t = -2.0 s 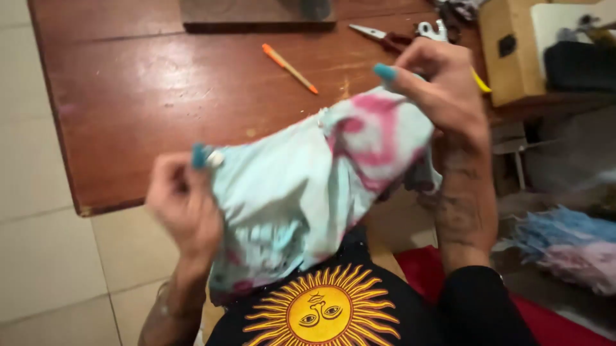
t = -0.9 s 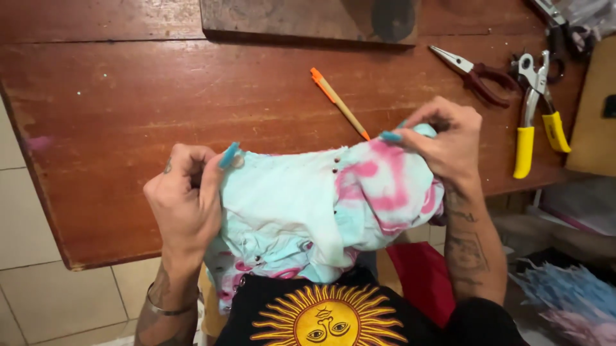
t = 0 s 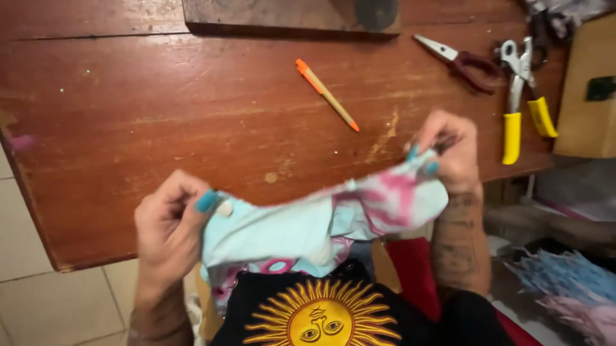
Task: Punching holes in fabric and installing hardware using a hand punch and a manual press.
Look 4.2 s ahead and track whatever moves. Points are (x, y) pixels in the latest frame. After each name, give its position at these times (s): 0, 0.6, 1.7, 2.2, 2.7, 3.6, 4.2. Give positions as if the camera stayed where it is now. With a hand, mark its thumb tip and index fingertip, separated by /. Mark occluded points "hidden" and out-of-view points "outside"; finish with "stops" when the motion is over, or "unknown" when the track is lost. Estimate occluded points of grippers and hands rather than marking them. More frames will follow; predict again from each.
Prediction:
light blue and pink patterned garment: (318, 226) outside (304, 288) (296, 287) (271, 298) outside outside
yellow-handled rotary hole punch: (520, 85) (520, 85) (559, 131) (445, 208) (355, 152) (369, 229) (480, 337)
left hand: (209, 190)/(213, 203) outside (244, 271)/(240, 298) (240, 245)/(235, 277) (225, 247)/(231, 261) (339, 305)/(341, 215) outside
right hand: (417, 167)/(420, 147) outside/(414, 319) (531, 152)/(553, 170) (464, 234)/(462, 221) (373, 188)/(370, 180) (390, 238)/(404, 224) (438, 323)/(394, 258)

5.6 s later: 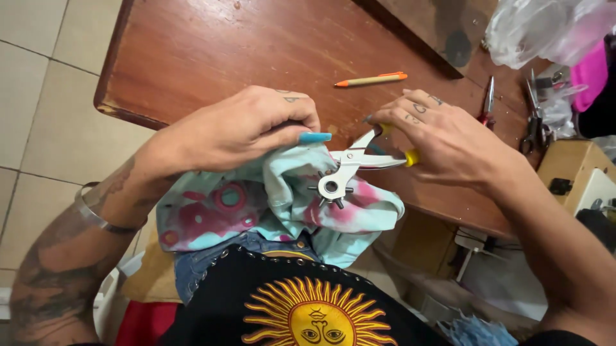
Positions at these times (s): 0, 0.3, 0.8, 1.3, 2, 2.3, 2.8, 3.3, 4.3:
left hand: (309, 134)/(310, 137) (309, 133)/(307, 138) (304, 133)/(307, 139) (305, 132)/(305, 140) (302, 133)/(304, 139) (302, 132)/(304, 139) (300, 134)/(303, 140) (304, 137)/(305, 144) (292, 133)/(291, 134)
right hand: (401, 159)/(374, 121) (402, 161)/(372, 127) (399, 153)/(375, 128) (399, 153)/(376, 128) (400, 156)/(373, 129) (400, 157)/(373, 131) (396, 156)/(373, 131) (398, 152)/(381, 134) (372, 157)/(359, 123)

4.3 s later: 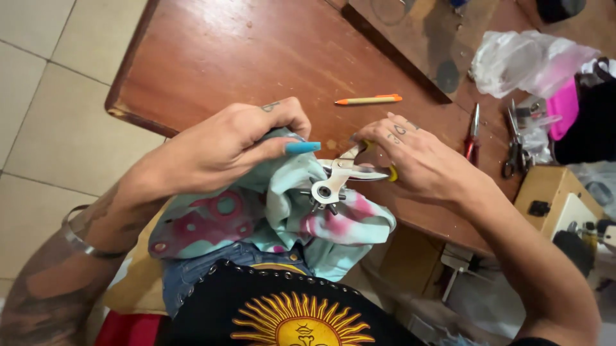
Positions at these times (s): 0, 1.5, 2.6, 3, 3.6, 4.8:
light blue and pink patterned garment: (281, 207) (265, 208) (283, 191) (266, 204) (262, 200) (258, 201)
yellow-handled rotary hole punch: (343, 170) (343, 170) (356, 174) (349, 176) stops
left hand: (301, 145)/(299, 145) (296, 141)/(290, 146) (284, 120)/(279, 134) (282, 133)/(277, 142) (273, 134)/(275, 141) (271, 133)/(272, 144)
right hand: (369, 172)/(358, 140) (368, 161)/(358, 145) (398, 169)/(376, 145) (358, 179)/(348, 152) (359, 163)/(347, 146) (368, 166)/(357, 148)

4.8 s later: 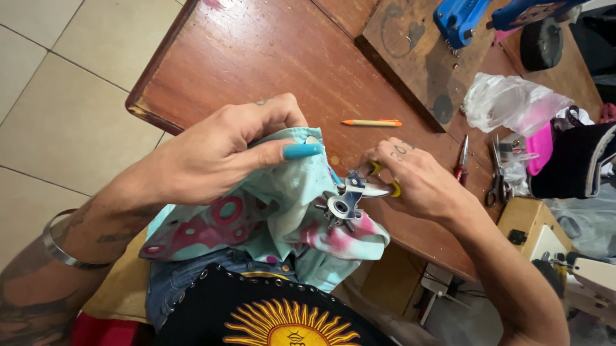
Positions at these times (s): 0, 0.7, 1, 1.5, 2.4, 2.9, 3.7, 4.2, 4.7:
light blue and pink patterned garment: (284, 206) (287, 214) (276, 220) (275, 219) (274, 213) stops
yellow-handled rotary hole punch: (355, 188) (357, 184) (362, 187) (363, 184) (363, 175) (362, 168) stops
left hand: (305, 145)/(300, 155) (309, 159)/(313, 163) (312, 153)/(312, 163) (311, 145)/(311, 157) (306, 139)/(306, 146) (316, 135)/(315, 145) (319, 129)/(315, 141) stops
right hand: (371, 183)/(363, 165) (367, 188)/(363, 153) (372, 190)/(352, 170) (369, 194)/(358, 177) (374, 177)/(369, 164) (371, 186)/(351, 159) (363, 182)/(368, 174) stops

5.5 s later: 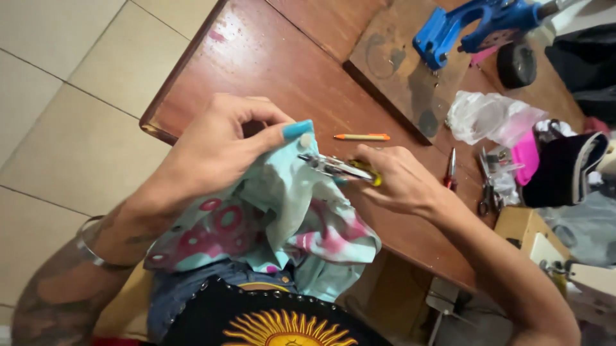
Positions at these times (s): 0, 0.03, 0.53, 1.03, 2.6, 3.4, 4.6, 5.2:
light blue and pink patterned garment: (279, 210) (280, 208) (339, 231) (438, 245) (317, 225) (347, 231) (375, 236) (375, 236)
yellow-handled rotary hole punch: (339, 167) (345, 170) (438, 215) (459, 213) stops
red-handled needle-nose pliers: (450, 173) (450, 173) (450, 173) (450, 173) (450, 173) (450, 173) (467, 283) (403, 234)
blue manual press on wooden base: (424, 62) (424, 62) (424, 62) (424, 62) (427, 40) (381, 109) stops
left hand: (304, 133)/(308, 136) (302, 130)/(305, 134) (292, 144)/(290, 162) (445, 214)/(435, 222) (287, 189)/(283, 189) (313, 163)/(308, 161) (393, 148)/(391, 139) (407, 165)/(400, 183)
right hand: (348, 181)/(349, 169) (355, 183)/(351, 170) (432, 233)/(466, 227) (455, 228)/(484, 222) (449, 33)/(437, 51) (448, 159)/(451, 152) (449, 269)/(450, 272) (411, 236)/(420, 245)

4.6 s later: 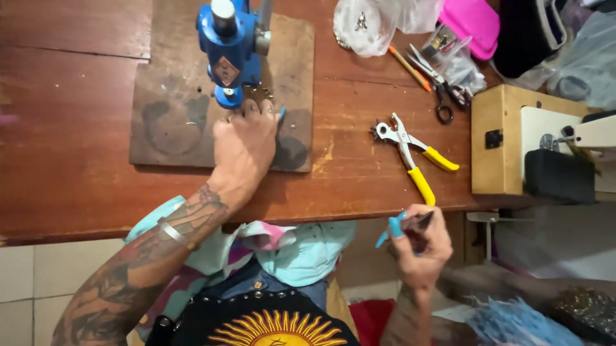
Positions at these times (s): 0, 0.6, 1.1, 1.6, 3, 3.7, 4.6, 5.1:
light blue and pink patterned garment: (255, 248) (255, 248) (255, 248) (255, 248) (223, 264) (222, 259) (200, 261) (197, 260)
red-handled needle-nose pliers: (420, 226) (319, 208) (271, 208) (258, 219) (282, 193) (283, 193) (268, 213) (268, 216)
small metal rivet: hidden (249, 167) (222, 191) (221, 193) (270, 146) (237, 182) hidden hidden
left hand: (275, 120)/(260, 115) (238, 154)/(251, 174) (208, 182)/(223, 203) (203, 185)/(225, 195) (206, 239)/(201, 247) (214, 228)/(223, 226) (207, 200)/(203, 207) (212, 205)/(206, 211)
right hand: (386, 224)/(391, 226) (313, 216)/(325, 222) (290, 225)/(287, 221) (277, 228)/(278, 228) (277, 204)/(283, 208) (297, 195)/(305, 191) (284, 213)/(291, 204) (285, 222)/(298, 211)

